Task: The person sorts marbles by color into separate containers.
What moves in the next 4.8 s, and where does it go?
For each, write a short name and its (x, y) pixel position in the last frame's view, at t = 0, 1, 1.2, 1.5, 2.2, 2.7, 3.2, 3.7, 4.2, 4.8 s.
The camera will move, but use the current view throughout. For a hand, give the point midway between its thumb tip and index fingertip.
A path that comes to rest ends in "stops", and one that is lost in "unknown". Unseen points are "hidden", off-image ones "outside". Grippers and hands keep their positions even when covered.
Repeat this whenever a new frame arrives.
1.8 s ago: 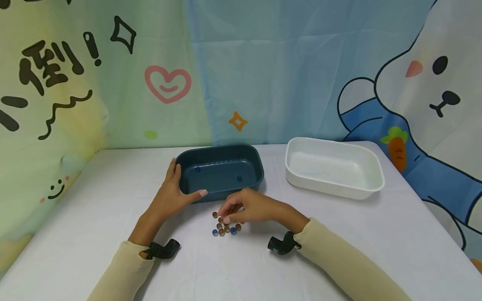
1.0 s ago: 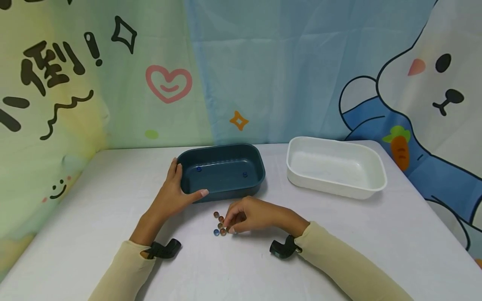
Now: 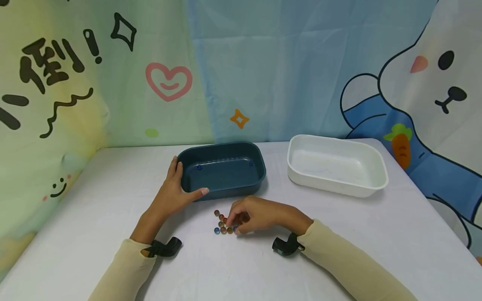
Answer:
dark blue marble: (235, 228) hidden hidden hidden hidden (233, 206) hidden hidden hidden hidden
right hand: (238, 227) (237, 224) (237, 225) (237, 224) (237, 222) (238, 204) (237, 182) (242, 158) (247, 149) (247, 145)

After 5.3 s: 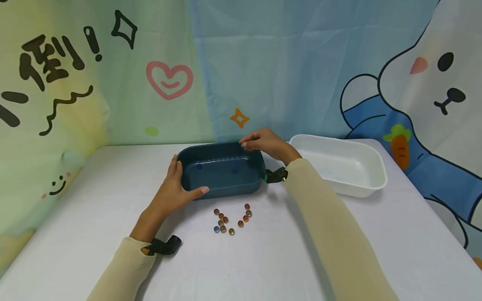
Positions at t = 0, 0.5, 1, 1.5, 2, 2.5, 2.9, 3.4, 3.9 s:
right hand: (248, 144) (247, 145) (248, 145) (246, 148) (230, 160) (215, 186) (217, 199) (218, 214) (219, 218)

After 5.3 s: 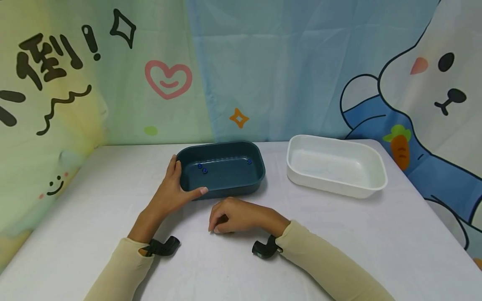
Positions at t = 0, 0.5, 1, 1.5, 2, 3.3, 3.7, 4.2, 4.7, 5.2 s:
light blue marble: hidden (215, 218) (216, 213) hidden hidden hidden hidden hidden (192, 169) (192, 169)
right hand: (220, 228) (223, 216) (223, 210) (232, 188) (238, 174) (243, 149) (242, 149) (242, 148) (243, 147) (239, 154)

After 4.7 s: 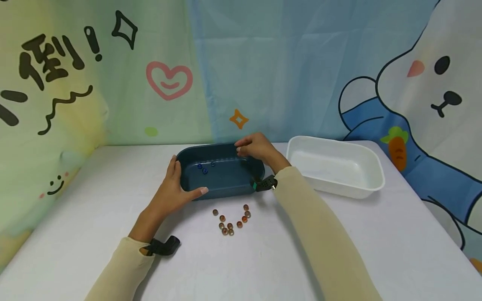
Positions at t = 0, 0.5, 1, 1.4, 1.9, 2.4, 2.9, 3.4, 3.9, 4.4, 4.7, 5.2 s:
right hand: (242, 148) (239, 154) (239, 168) (260, 166) (296, 153) (324, 149) (352, 157) (373, 162) (371, 167) (369, 167) (368, 168) (363, 171)

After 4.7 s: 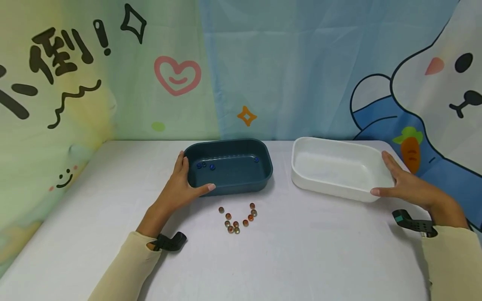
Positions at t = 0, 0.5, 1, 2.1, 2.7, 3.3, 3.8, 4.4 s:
white plastic tray: (343, 169) (338, 173) (335, 176) (327, 178) stops
right hand: (379, 169) (374, 172) (373, 175) (366, 177) stops

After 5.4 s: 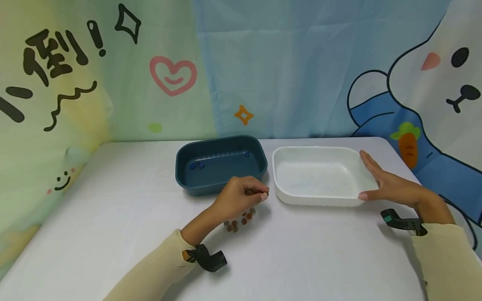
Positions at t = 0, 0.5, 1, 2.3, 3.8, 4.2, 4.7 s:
amber marble: (267, 194) (284, 174) (285, 165) (315, 174) stops
left hand: (273, 192) (290, 174) (291, 166) (286, 152) (268, 195) (263, 198) (260, 200)

